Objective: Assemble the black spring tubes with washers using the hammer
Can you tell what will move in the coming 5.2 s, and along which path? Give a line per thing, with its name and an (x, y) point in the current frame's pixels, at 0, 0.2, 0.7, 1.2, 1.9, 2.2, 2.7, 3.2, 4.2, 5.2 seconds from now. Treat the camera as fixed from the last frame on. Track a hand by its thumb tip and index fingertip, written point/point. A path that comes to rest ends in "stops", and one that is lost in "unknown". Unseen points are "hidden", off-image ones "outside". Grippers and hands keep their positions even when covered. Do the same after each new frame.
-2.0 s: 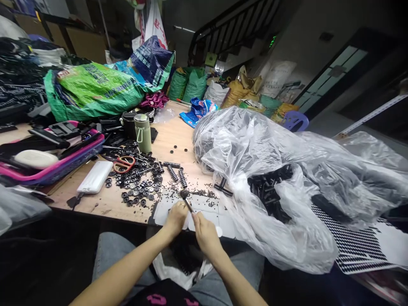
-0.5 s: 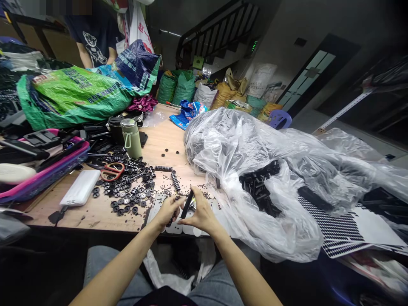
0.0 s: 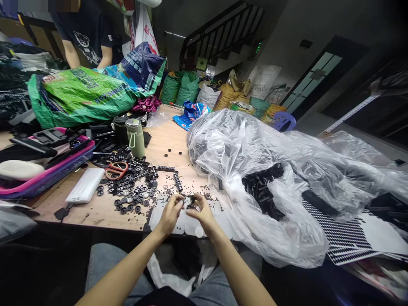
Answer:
small hammer with black handle: (215, 229) (215, 229) (215, 229) (215, 229) (200, 220) (182, 219) (208, 218) (209, 226) stops
black spring tube with washers: (178, 202) (177, 210) (176, 217) (179, 214) (182, 210) (168, 216) hidden hidden hidden hidden
black spring tube with washers: (178, 181) (178, 181) (178, 181) (178, 181) (178, 181) (178, 181) (178, 178) (179, 186) (182, 208) (172, 219)
plain black plastic sleeve: (191, 201) (187, 211) (181, 216) (182, 212) (184, 208) (168, 213) hidden hidden hidden hidden
plain black plastic sleeve: hidden hidden hidden hidden hidden hidden hidden (208, 200) (188, 204) (176, 213)
left hand: (183, 203)/(186, 199) (181, 196)/(184, 192) (183, 195)/(186, 197) (184, 206)/(186, 201) (176, 214)/(184, 207) (187, 223)/(189, 207) (182, 184)/(178, 181) unknown
right hand: (190, 208)/(192, 196) (179, 233)/(193, 191) (174, 241)/(184, 196) (176, 228)/(183, 198) (205, 219)/(203, 226) (188, 223)/(186, 228) (210, 205)/(212, 209) (214, 202)/(211, 202) (190, 210)/(192, 188) (172, 235)/(178, 195)

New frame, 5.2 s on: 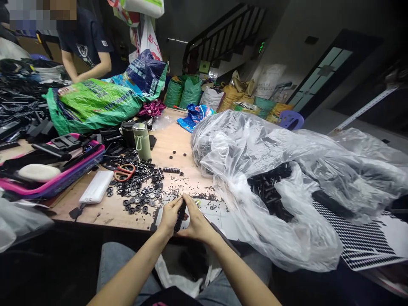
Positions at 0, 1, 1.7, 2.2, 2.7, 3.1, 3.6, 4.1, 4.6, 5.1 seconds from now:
small hammer with black handle: (215, 229) (213, 212) (176, 227) (211, 215) (222, 229) stops
black spring tube with washers: (178, 218) (184, 213) hidden hidden hidden hidden hidden hidden hidden hidden
black spring tube with washers: (171, 170) (171, 170) (171, 170) (175, 173) (179, 170) (187, 198) (184, 200) (182, 210) (180, 218) (177, 220)
plain black plastic sleeve: hidden hidden hidden hidden hidden (233, 185) (196, 194) (192, 208) (185, 215) (181, 218)
left hand: (185, 200)/(187, 197) (177, 215)/(186, 208) (182, 221)/(189, 210) (180, 171)/(183, 166) (171, 173)/(176, 169) (191, 201)/(188, 202) (194, 204)/(189, 205) (185, 197)/(188, 194) (184, 199)/(188, 202) (183, 203)/(185, 204)
right hand: (178, 236)/(184, 196) (213, 217)/(213, 222) (177, 227)/(180, 231) (210, 217)/(213, 220) (256, 186)/(259, 193) (239, 188)/(234, 185) (197, 204)/(202, 189) (185, 226)/(200, 190) (183, 236)/(188, 197) (178, 239)/(182, 199)

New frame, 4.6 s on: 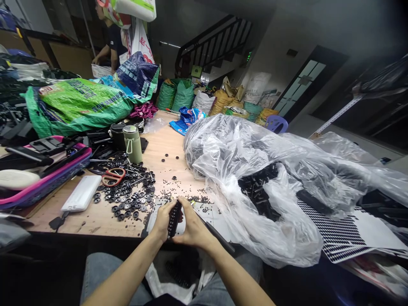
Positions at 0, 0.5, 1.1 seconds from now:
small hammer with black handle: (212, 230) (212, 230) (204, 221)
black spring tube with washers: (171, 221) (169, 224) (176, 212)
left hand: (176, 201)/(180, 204) (175, 205)/(177, 207) (172, 219)/(178, 211)
right hand: (175, 239)/(179, 199) (169, 243)/(174, 202) (195, 224)/(199, 214)

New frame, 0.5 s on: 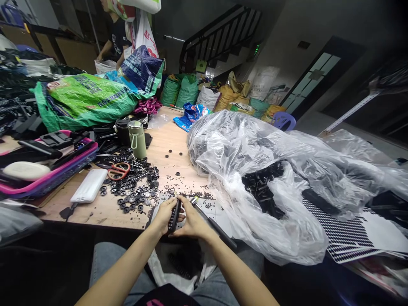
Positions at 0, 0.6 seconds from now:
small hammer with black handle: (212, 224) (207, 216)
black spring tube with washers: (172, 218) (180, 207)
plain black plastic sleeve: (177, 215) (181, 205)
left hand: (179, 200)/(180, 201) (175, 214)/(181, 206)
right hand: (173, 236)/(177, 196) (198, 219)/(201, 209)

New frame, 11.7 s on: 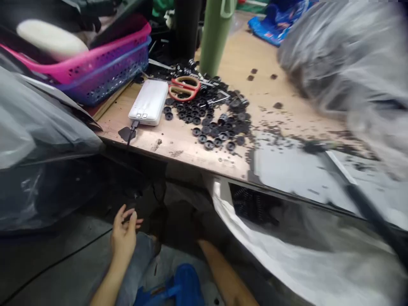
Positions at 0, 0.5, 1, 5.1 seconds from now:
black power cable: (70, 254) (97, 255) (118, 255) hidden

